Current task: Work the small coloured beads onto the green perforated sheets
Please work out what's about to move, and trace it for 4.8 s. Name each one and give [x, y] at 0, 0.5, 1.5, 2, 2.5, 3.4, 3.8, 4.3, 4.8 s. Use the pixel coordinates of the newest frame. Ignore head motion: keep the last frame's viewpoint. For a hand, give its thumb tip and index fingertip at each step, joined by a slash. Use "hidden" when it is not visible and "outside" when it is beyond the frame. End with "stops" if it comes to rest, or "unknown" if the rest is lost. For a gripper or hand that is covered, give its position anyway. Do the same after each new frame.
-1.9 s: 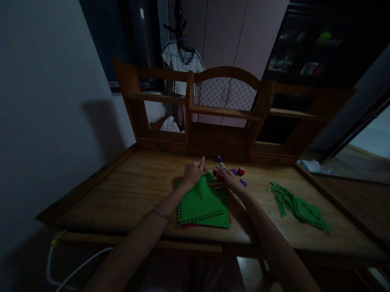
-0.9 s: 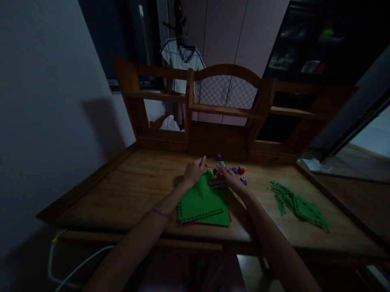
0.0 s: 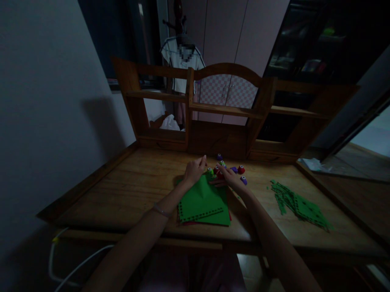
left hand: [206, 158]/[207, 166] [206, 158]/[207, 166] [208, 160]/[207, 168] [211, 163]/[208, 168] [214, 167]/[211, 169] [212, 169]/[210, 171] [207, 162]/[200, 169] [207, 163]/[201, 169] [205, 160]/[200, 168]
right hand: [218, 165]/[214, 167] [218, 165]/[214, 167] [217, 166]/[214, 170] [218, 166]/[215, 168] [220, 164]/[218, 168] [221, 164]/[220, 176] [220, 164]/[218, 173] [224, 162]/[219, 169] [219, 169]/[216, 174]

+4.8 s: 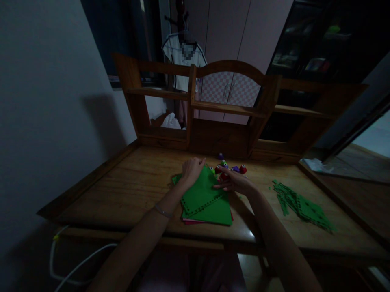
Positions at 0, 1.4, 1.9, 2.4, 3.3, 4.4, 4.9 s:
left hand: [206, 159]/[201, 167] [214, 163]/[208, 168] [214, 167]/[209, 168] [214, 169]/[210, 169] [212, 164]/[207, 167] [210, 166]/[208, 168] [206, 160]/[205, 163]

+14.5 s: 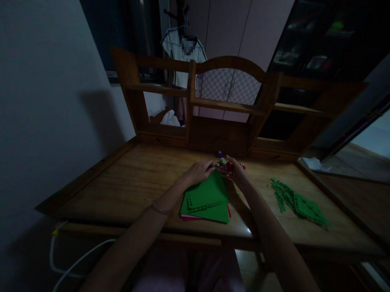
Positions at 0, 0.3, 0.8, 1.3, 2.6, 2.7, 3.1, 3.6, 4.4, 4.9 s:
small red bead-like piece: [230, 166] [230, 166] [230, 166] [231, 162] [220, 168] stops
left hand: [215, 169]/[214, 169] [215, 169]/[214, 169] [214, 170]/[214, 168] [214, 166]/[212, 168] [212, 163]/[210, 166] [212, 163]/[210, 166] [211, 163]/[209, 166] [206, 161]/[204, 163] [209, 161]/[206, 164] [212, 162]/[210, 166]
right hand: [228, 158]/[225, 165] [228, 159]/[225, 165] [229, 157]/[223, 164] [233, 155]/[229, 163] [222, 161]/[220, 170] [223, 161]/[222, 170] [221, 162]/[219, 172] [224, 160]/[219, 166] [223, 160]/[222, 171] [220, 161]/[220, 173]

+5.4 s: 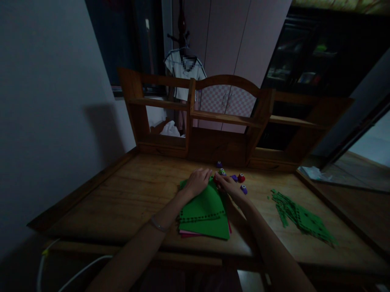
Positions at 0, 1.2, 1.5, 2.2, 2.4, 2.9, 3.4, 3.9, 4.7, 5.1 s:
right hand: [217, 174]/[217, 185] [213, 181]/[214, 184] [214, 181]/[214, 183] [213, 182]/[213, 184] [213, 181]/[213, 184] [213, 180]/[212, 182] stops

